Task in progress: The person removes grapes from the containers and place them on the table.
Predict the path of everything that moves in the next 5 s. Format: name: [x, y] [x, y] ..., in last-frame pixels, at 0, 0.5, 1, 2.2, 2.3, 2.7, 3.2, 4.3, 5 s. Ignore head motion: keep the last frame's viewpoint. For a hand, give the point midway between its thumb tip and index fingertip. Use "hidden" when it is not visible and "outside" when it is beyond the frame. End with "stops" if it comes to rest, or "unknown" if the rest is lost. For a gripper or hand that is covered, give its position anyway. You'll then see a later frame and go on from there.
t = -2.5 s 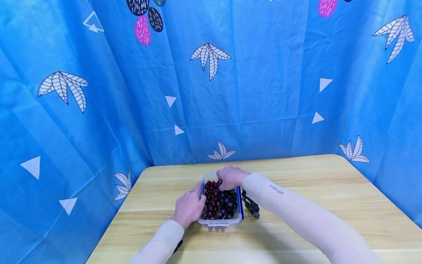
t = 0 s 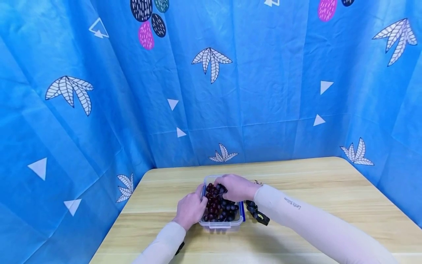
dark purple grape bunch: [228, 205] [228, 204] [228, 201] [236, 184] [238, 183] [247, 181] [266, 183] [283, 201] [278, 198]
right hand: [216, 192] [215, 191] [216, 187] [225, 169] [227, 167] [237, 164] [254, 166] [271, 185] [266, 182]

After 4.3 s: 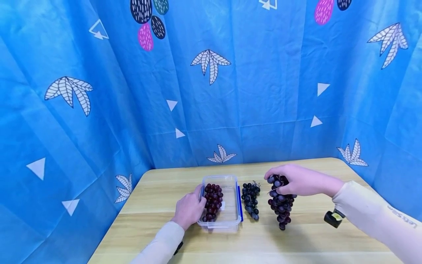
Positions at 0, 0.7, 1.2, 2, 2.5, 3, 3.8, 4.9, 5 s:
dark purple grape bunch: [281, 200] [276, 198] [275, 197] stops
right hand: [269, 185] [264, 182] [263, 180] [261, 178] [261, 177] [260, 175] [259, 174] [268, 179] [268, 179]

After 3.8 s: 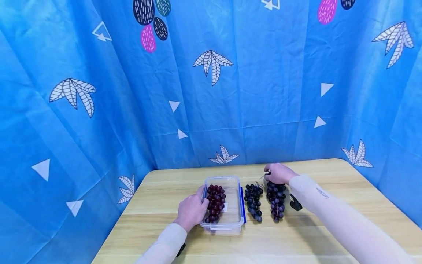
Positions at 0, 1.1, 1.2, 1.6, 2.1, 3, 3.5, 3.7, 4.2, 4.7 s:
right hand: [262, 175] [271, 180] [271, 180] [271, 181] [272, 180] [273, 181] [271, 184] [271, 184] [274, 187] [274, 187]

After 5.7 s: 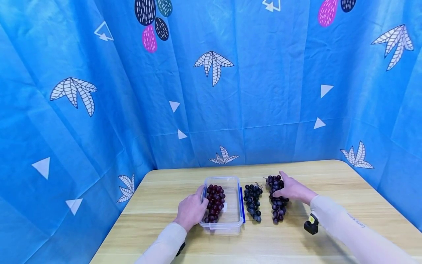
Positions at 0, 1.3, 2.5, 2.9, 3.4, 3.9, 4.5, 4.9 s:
right hand: [275, 183] [242, 174] [210, 185] [208, 188] [205, 194] [204, 196] [208, 196] [206, 192]

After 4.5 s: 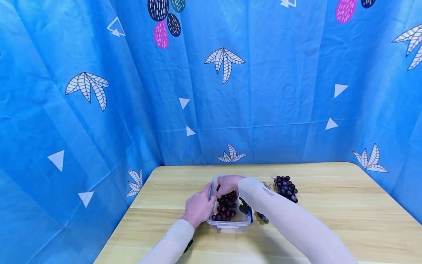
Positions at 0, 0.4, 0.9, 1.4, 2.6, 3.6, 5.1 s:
red grape bunch: [226, 202] [228, 202] [232, 201] [235, 199] [247, 183] [275, 180] [322, 198]
right hand: [216, 194] [214, 190] [220, 191] [221, 186] [234, 168] [261, 164] [304, 181]

